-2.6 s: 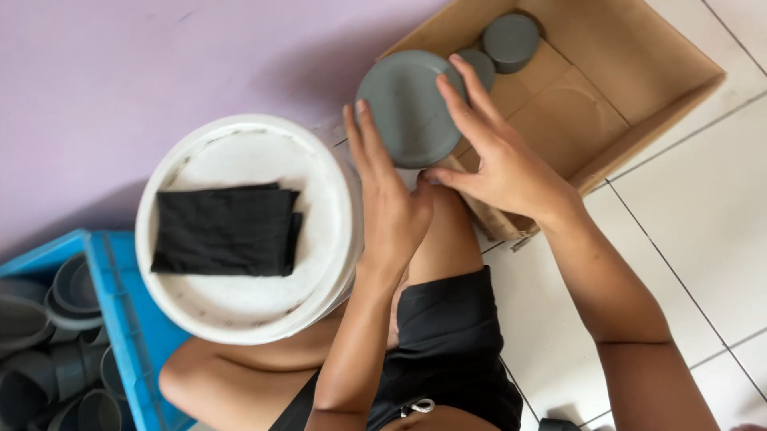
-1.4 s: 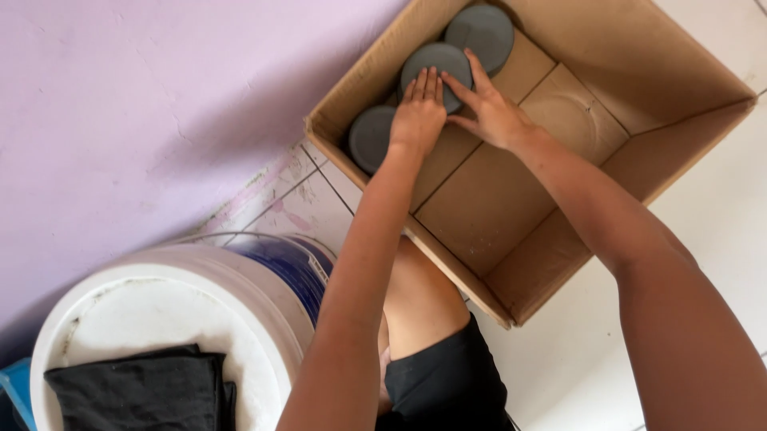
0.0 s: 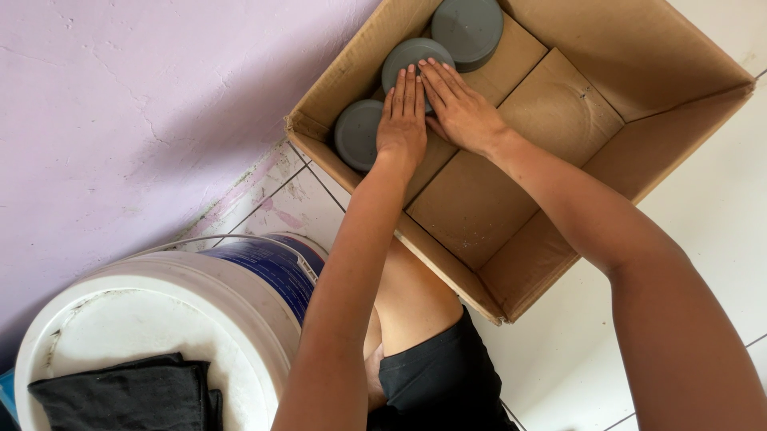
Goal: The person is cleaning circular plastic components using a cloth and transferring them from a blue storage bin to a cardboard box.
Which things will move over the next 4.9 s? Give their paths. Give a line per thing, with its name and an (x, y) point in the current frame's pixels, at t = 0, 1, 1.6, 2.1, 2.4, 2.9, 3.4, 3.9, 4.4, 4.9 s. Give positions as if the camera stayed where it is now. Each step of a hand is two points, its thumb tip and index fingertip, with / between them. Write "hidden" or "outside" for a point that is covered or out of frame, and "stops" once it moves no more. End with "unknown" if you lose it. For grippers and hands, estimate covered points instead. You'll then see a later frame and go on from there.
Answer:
gray round plastic cap: (417, 72) (416, 73) (393, 109) stops
black folded cloth: (126, 397) (126, 397) (126, 397) (143, 390) (161, 358) (151, 387) (157, 358) stops
left hand: (418, 122)/(419, 80) (418, 122)/(418, 74) (333, 114)/(340, 108) outside outside/(104, 411) outside outside outside (76, 429)/(59, 426) (81, 430)/(66, 423)
right hand: (420, 115)/(418, 72) (420, 114)/(418, 66) (340, 142)/(334, 108) outside outside outside outside outside outside outside

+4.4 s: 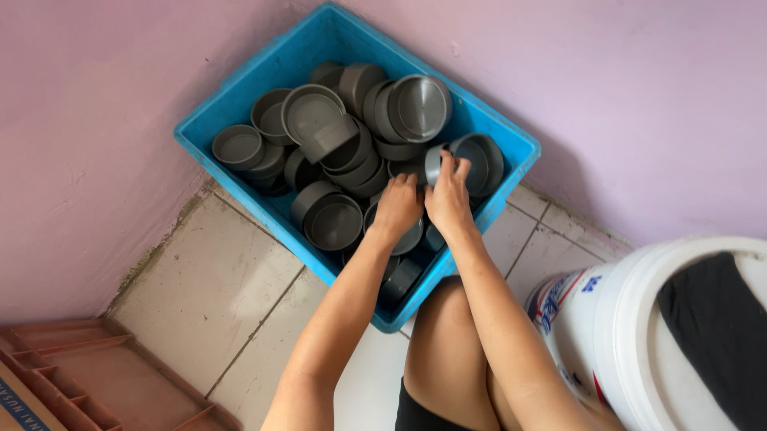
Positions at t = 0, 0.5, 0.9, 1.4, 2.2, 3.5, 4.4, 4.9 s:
black folded cloth: (723, 335) (723, 335) (723, 335) (723, 335) (745, 345) (760, 389) outside outside
gray round plastic cap: (419, 108) (419, 108) (419, 102) (430, 171) (759, 360) outside stops
left hand: (421, 195)/(416, 178) (421, 199)/(419, 183) (409, 193)/(415, 179) (390, 154)/(405, 137) (743, 424)/(693, 329) outside outside outside
right hand: (432, 186)/(443, 153) (432, 168)/(428, 158) (439, 111)/(459, 98) (460, 170)/(465, 140) (726, 374)/(741, 355) outside outside outside

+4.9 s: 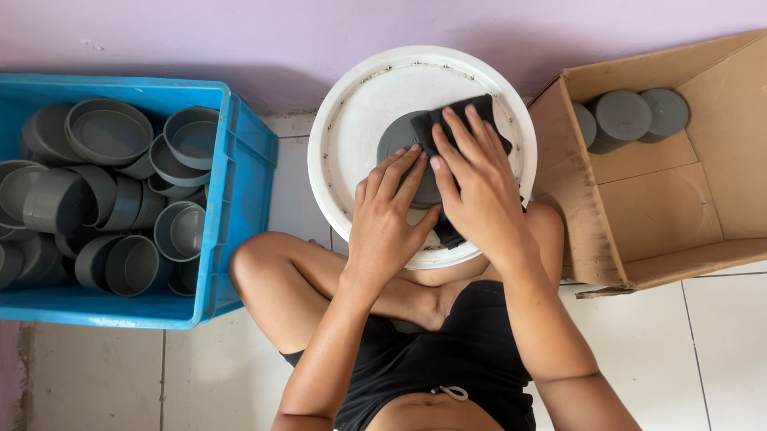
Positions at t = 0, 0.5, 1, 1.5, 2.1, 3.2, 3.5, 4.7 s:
black folded cloth: (461, 162) (464, 173) (477, 188) (471, 176) (467, 171) (469, 182) (465, 168) (460, 170)
right hand: (434, 158)/(431, 128) (451, 168)/(439, 135) (446, 209)/(441, 168) (440, 188)/(435, 150) (434, 175)/(430, 137) (439, 195)/(434, 162) (431, 177)/(425, 141) (435, 163)/(429, 128)

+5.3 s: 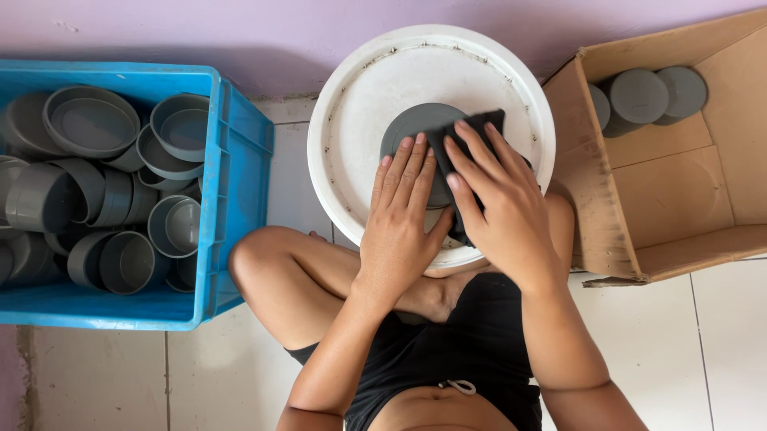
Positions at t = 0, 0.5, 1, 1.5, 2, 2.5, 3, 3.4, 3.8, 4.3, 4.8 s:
black folded cloth: (476, 165) (481, 174) (473, 158) (471, 157) (475, 164) (481, 176) (477, 160) (473, 158) (486, 172) (439, 123) (489, 134)
left hand: (448, 201)/(433, 151) (447, 201)/(432, 153) (451, 207)/(432, 149) (453, 206)/(433, 149) (451, 208)/(433, 151) (452, 206)/(433, 151) (454, 207)/(432, 151) (453, 207)/(433, 150) (452, 205)/(435, 159) (449, 202)/(428, 174) (456, 201)/(435, 154)
right hand: (453, 177)/(446, 141) (458, 191)/(451, 156) (444, 159)/(439, 119) (444, 151)/(433, 113) (451, 167)/(445, 128) (450, 198)/(449, 159) (446, 164)/(441, 125) (446, 157)/(438, 120) (459, 199)/(450, 160) (368, 176)/(360, 176) (449, 152)/(440, 107)

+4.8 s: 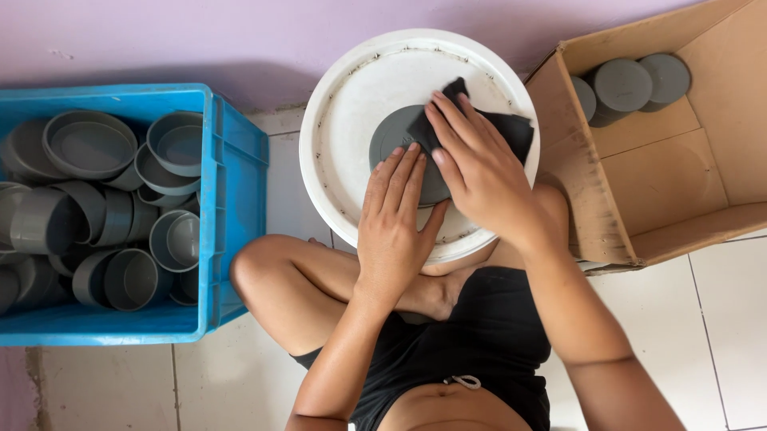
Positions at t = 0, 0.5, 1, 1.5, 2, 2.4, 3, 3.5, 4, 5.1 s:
black folded cloth: (473, 132) (458, 158) (439, 112) (438, 170) (448, 144) (445, 149) (463, 160) (453, 168) (447, 130) (441, 138)
left hand: (447, 199)/(422, 154) (383, 190)/(367, 149) (445, 199)/(362, 149) (408, 189)/(362, 157) (432, 197)/(376, 148) (433, 202)/(371, 148) (436, 202)/(373, 148) (403, 205)/(367, 145) (434, 212)/(355, 141) (442, 202)/(368, 136)
right hand: (436, 151)/(424, 108) (406, 220)/(375, 187) (383, 123)/(379, 96) (408, 220)/(381, 186) (416, 169)/(427, 116) (418, 169)/(412, 123) (438, 189)/(441, 140) (420, 208)/(402, 171) (397, 139)/(402, 89) (408, 162)/(404, 122)

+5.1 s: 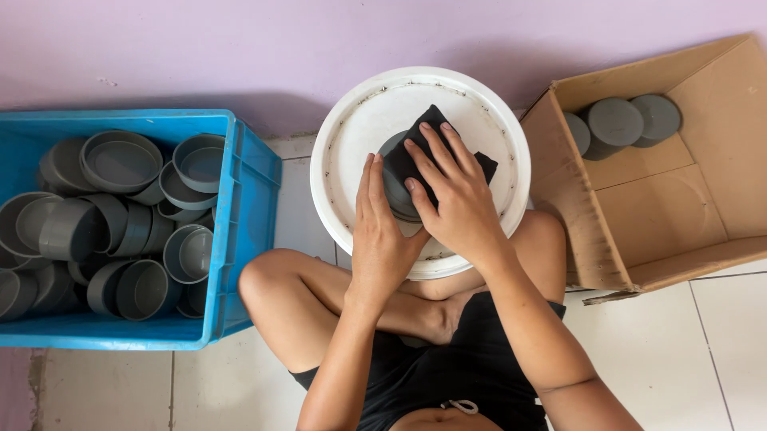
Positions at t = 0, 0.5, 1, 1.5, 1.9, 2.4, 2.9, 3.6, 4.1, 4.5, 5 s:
black folded cloth: (437, 158) (440, 157) (438, 159) (437, 156) (444, 159) (442, 150) (447, 174) (452, 153) (453, 155) (445, 160) (441, 148)
gray round plastic cap: (418, 174) (422, 174) (421, 175) (423, 170) (420, 173) (421, 167) (419, 170) (420, 162) (421, 163) (414, 157) (411, 155)
left hand: (439, 218)/(372, 154) (440, 217)/(376, 154) (438, 214)/(377, 157) (286, 163)/(271, 157) (438, 216)/(385, 159) (419, 204)/(390, 162) (424, 216)/(381, 150) (440, 207)/(402, 141) (440, 205)/(401, 141) (413, 189)/(390, 140) (422, 187)/(386, 139)
right hand: (407, 178)/(404, 143) (409, 178)/(408, 143) (410, 182)/(407, 148) (408, 180)/(406, 146) (411, 184)/(409, 145) (411, 182)/(413, 141) (420, 210)/(409, 175) (434, 170)/(433, 135) (434, 177)/(432, 144) (415, 193)/(404, 163) (410, 178)/(404, 142)

